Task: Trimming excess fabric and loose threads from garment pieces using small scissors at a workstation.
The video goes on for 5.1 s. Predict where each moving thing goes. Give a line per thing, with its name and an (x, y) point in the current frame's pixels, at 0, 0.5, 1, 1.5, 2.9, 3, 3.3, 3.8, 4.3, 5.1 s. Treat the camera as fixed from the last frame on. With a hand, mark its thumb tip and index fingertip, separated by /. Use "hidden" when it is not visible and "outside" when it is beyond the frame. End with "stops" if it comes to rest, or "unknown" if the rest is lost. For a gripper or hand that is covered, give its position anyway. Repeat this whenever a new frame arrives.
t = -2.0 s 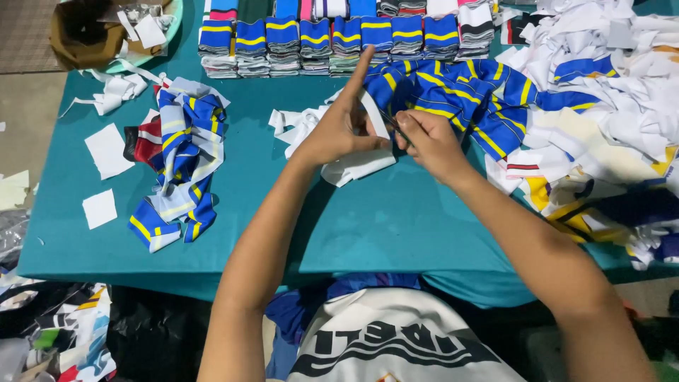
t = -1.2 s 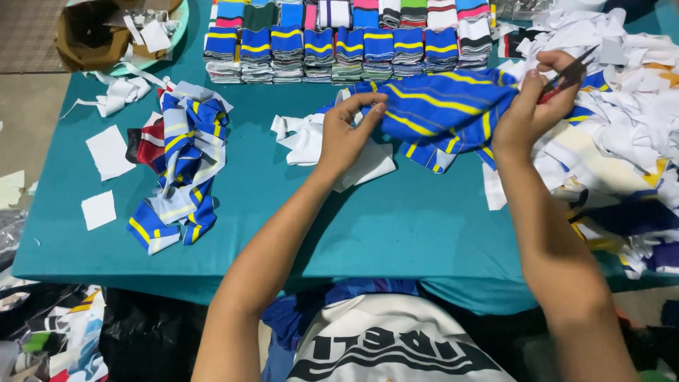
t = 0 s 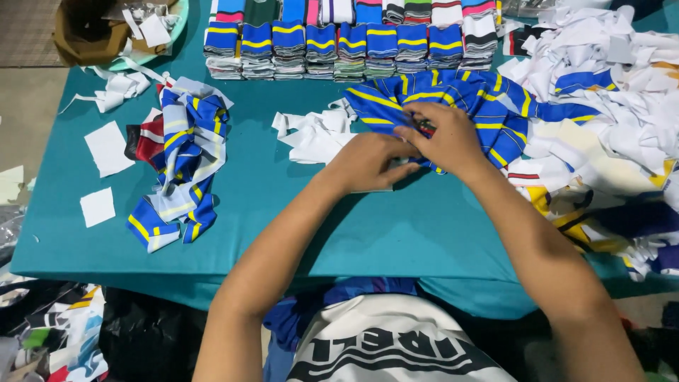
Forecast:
blue fabric with yellow stripes: (456, 101) (431, 112) (412, 112) (413, 116) (407, 114) (402, 115) (412, 117) (414, 114) (440, 104) (433, 105)
small red-handled thread snips: (422, 124) (468, 91) (457, 106) (438, 115) (432, 113) (429, 115) (446, 104) (444, 102) (426, 118) (442, 110)
left hand: (417, 168)/(421, 157) (406, 121)/(417, 137) (361, 91)/(343, 83) (314, 67)/(309, 88) (328, 70)/(315, 91) (313, 65)/(304, 82) (358, 110)/(328, 62) (373, 115)/(376, 69) (384, 101)/(359, 65) (398, 115)/(409, 81)
right hand: (401, 127)/(403, 107) (439, 88)/(441, 87) (420, 119)/(423, 108) (426, 107)/(426, 127) (428, 114)/(427, 92) (427, 123)/(419, 107) (433, 99)/(437, 92) (425, 96)/(443, 78) (408, 113)/(409, 123) (427, 99)/(424, 109)

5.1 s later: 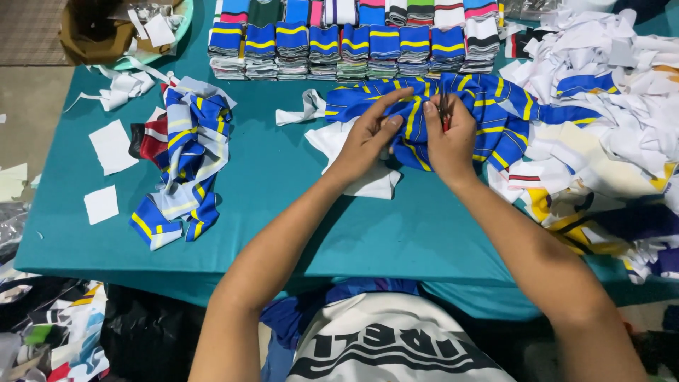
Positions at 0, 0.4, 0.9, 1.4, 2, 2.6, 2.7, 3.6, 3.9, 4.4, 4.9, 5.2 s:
blue fabric with yellow stripes: (435, 106) (447, 104) (446, 103) (446, 103) (451, 103) (444, 104) (444, 103) (453, 104) (454, 103) (452, 104) (434, 83) (434, 122)
small red-handled thread snips: (445, 111) (429, 117) (430, 118) (427, 121) (432, 108) (419, 120) (420, 121) (418, 131) (426, 126) (428, 120) (489, 87) (467, 99)
left hand: (401, 116)/(412, 82) (398, 121)/(393, 103) (399, 116)/(400, 97) (402, 117)/(414, 98) (398, 121)/(409, 101) (383, 107)/(393, 90) (382, 108)/(388, 83) (394, 118)/(385, 80) (379, 105)/(385, 85) (366, 95)/(365, 70) (296, 58)/(294, 39) (369, 93)/(375, 83)
right hand: (429, 100)/(426, 111) (411, 113)/(412, 122) (410, 116)/(407, 120) (408, 124)/(405, 124) (409, 116)/(409, 108) (399, 136)/(401, 119) (403, 134)/(406, 120) (396, 136)/(396, 114) (408, 131)/(406, 119) (408, 120)/(408, 115) (487, 74)/(481, 57) (453, 115)/(456, 89)

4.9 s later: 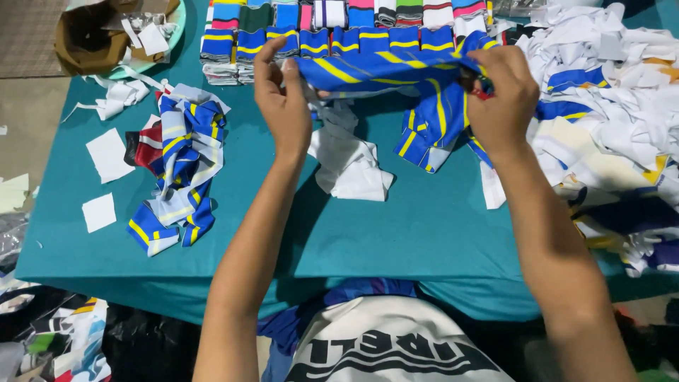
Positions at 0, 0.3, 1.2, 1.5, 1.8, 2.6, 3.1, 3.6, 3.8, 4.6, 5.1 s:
blue fabric with yellow stripes: (424, 83) (427, 121) (445, 114) stops
small red-handled thread snips: (480, 85) (459, 97) (392, 137) (385, 134) (387, 139) (390, 139) stops
left hand: (287, 62)/(284, 43) (361, 94)/(367, 84) (377, 138)/(377, 87) (364, 119)/(350, 70) (373, 126)/(358, 75) (379, 131)/(361, 70) (379, 131)/(362, 71) (386, 141)/(371, 76) (385, 140)/(367, 74) (387, 152)/(377, 81) (390, 159)/(387, 85)
right hand: (478, 72)/(470, 55) (446, 113)/(448, 87) (396, 114)/(390, 146) (392, 128)/(383, 148) (391, 128)/(384, 151) (392, 129)/(387, 148) (391, 128)/(388, 147) (391, 127)/(385, 143) (393, 126)/(394, 150) stops

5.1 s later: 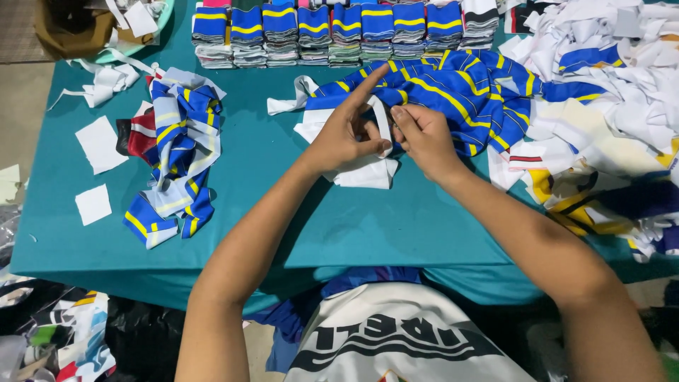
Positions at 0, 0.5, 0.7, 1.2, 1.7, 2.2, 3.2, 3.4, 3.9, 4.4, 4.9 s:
blue fabric with yellow stripes: (451, 98) (432, 92) (422, 101) (414, 99) (441, 99) (445, 98) stops
small red-handled thread snips: (396, 124) (427, 99) (428, 98) (433, 94) (384, 130) stops
left hand: (391, 146)/(388, 66) (362, 105)/(352, 52) (332, 73)/(345, 63) (345, 85)/(351, 60) (360, 100)/(356, 53) (372, 118)/(356, 48) (378, 120)/(353, 47) (378, 121)/(352, 46) (379, 127)/(358, 48) (383, 135)/(368, 54) (385, 141)/(376, 57)
right hand: (393, 110)/(396, 135) (396, 108)/(413, 79) (426, 102)/(426, 90) (415, 88)/(426, 74) (383, 124)/(379, 143) (387, 113)/(371, 139) (386, 115)/(381, 140) (385, 115)/(383, 140) (385, 113)/(390, 141) stops

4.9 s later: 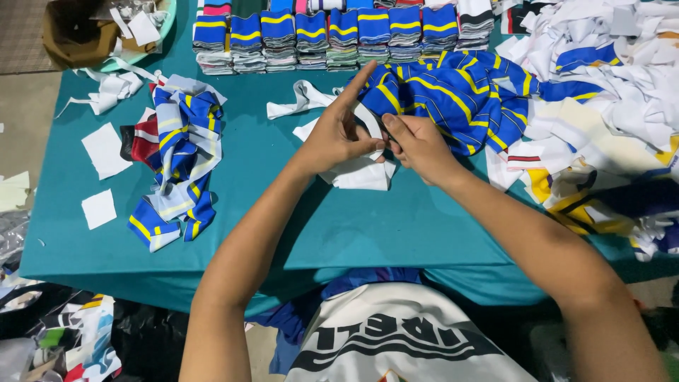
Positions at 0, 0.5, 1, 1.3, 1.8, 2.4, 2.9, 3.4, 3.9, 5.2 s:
blue fabric with yellow stripes: (448, 100) (447, 100) (447, 100) (444, 98) (429, 90) (442, 98) stops
small red-handled thread snips: (388, 133) (389, 134) (388, 135) (394, 126) (455, 80) (403, 115) (418, 104) (409, 109) (411, 111) (390, 124)
left hand: (385, 144)/(374, 61) (387, 150)/(380, 65) (385, 153)/(382, 67) (379, 132)/(360, 54) (320, 79)/(302, 36) (360, 115)/(361, 79) (356, 106)/(359, 82) (344, 78)/(359, 58) (364, 104)/(364, 79) (359, 105)/(340, 55)
right hand: (385, 117)/(393, 143) (386, 117)/(390, 141) (384, 119)/(386, 142) (394, 112)/(385, 136) (444, 72)/(448, 66) (402, 121)/(397, 115) (401, 99)/(409, 82) (390, 107)/(388, 109) (394, 109)/(390, 114) (389, 129)/(384, 113)

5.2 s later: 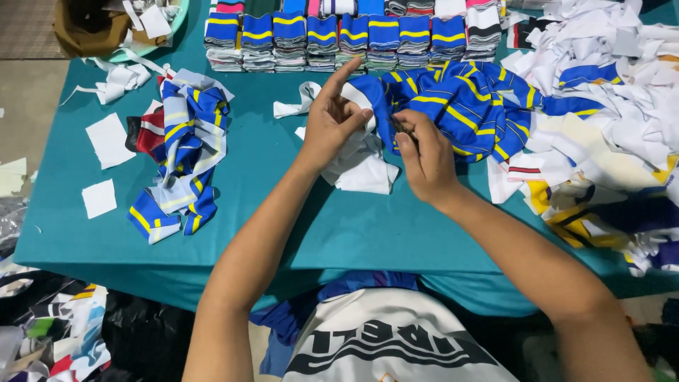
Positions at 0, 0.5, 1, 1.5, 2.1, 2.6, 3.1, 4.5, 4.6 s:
small red-handled thread snips: (403, 129) (395, 145) (392, 131) (398, 135) (399, 139) (401, 138) (404, 143) (410, 145) (404, 143)
left hand: (373, 109)/(357, 59) (377, 114)/(361, 58) (383, 117)/(365, 61) (386, 123)/(369, 58) (395, 135)/(380, 64) (394, 137)/(378, 64) (398, 147)/(387, 69) (397, 163)/(399, 77) (394, 138)/(389, 70)
right hand: (402, 134)/(397, 118) (393, 135)/(384, 140) (400, 132)/(386, 125) (401, 129)/(384, 122) (400, 132)/(390, 124) (400, 129)/(390, 137) (398, 129)/(404, 148) (401, 126)/(392, 135) (403, 129)/(391, 131)

